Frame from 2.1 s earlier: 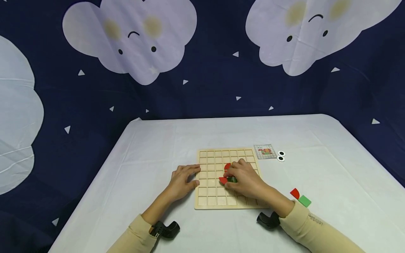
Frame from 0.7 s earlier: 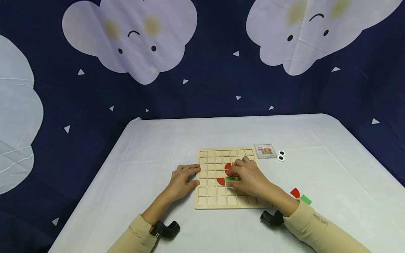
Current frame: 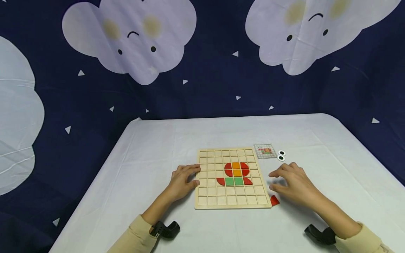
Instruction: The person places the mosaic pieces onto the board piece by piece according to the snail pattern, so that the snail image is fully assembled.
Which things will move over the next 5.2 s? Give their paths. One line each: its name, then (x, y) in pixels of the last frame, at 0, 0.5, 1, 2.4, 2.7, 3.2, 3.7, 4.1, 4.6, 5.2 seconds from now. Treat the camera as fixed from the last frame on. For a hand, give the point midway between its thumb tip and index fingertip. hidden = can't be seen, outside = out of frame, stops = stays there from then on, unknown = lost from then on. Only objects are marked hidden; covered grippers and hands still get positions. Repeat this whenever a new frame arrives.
green square tile: (305, 200) (305, 200) (305, 199) (248, 177) (232, 174) (220, 173) stops
right hand: (271, 182) (295, 194) (305, 199) (249, 179) (233, 176) (220, 174) (219, 174) (219, 175) (226, 172) (262, 177)

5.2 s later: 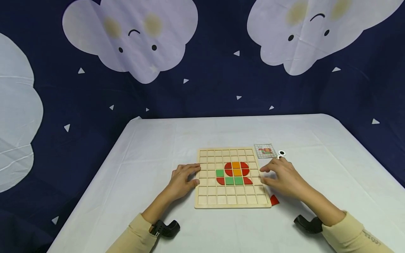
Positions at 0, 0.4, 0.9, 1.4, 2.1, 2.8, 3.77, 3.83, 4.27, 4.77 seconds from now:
red quarter-circle tile: (274, 200) (274, 200) (274, 201) (275, 198) (276, 193) (273, 190) (226, 164) (224, 164) (218, 165) (218, 165)
right hand: (262, 177) (271, 192) (273, 200) (278, 198) (280, 190) (272, 190) (224, 165) (222, 165) (217, 166) (218, 167)

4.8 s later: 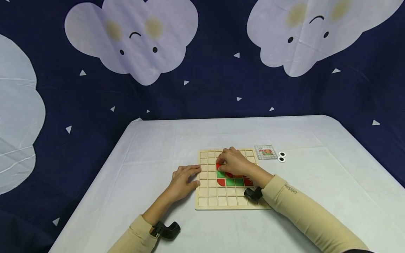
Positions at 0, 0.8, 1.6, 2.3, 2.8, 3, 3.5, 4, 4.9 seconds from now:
red quarter-circle tile: (295, 193) (295, 193) (295, 193) (293, 195) (294, 193) (294, 193) (282, 184) (241, 169) (212, 166)
right hand: (218, 168) (258, 168) (293, 191) (290, 196) (294, 195) (296, 194) (284, 185) (242, 171) (213, 167)

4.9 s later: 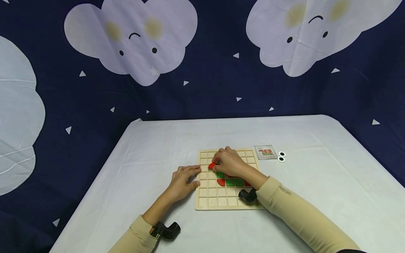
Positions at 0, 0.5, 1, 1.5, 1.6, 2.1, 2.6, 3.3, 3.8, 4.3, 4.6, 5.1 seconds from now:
round black-and-white eye piece: (281, 159) (281, 159) (281, 159) (281, 159) (281, 159) (281, 159) (281, 159) (281, 158) (269, 155) (255, 153) (243, 152) (222, 154)
snail pattern card: (266, 152) (266, 152) (266, 152) (266, 152) (266, 152) (266, 152) (266, 152) (266, 152) (263, 148) (258, 142) (260, 146) (264, 151)
right hand: (213, 167) (213, 169) (224, 165) (256, 166) (263, 165) (284, 158) (284, 160) (284, 160) (272, 156) (257, 154) (245, 153) (223, 156)

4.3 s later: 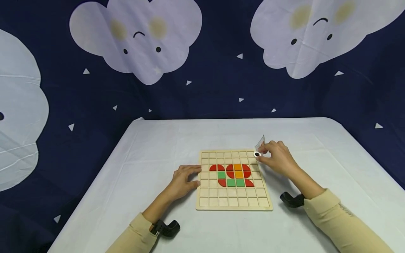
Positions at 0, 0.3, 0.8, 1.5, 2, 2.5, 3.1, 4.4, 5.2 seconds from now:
round black-and-white eye piece: (257, 154) (245, 153) (224, 155) (220, 160) stops
round black-and-white eye piece: (283, 155) (283, 155) (283, 155) (283, 155) (283, 155) (283, 155) (282, 154) (267, 152) (225, 154)
snail pattern card: (260, 143) (262, 147) (266, 153) stops
right hand: (259, 155) (247, 154) (224, 157) (221, 162) (234, 152) (271, 148) (283, 151) (269, 152) (225, 156)

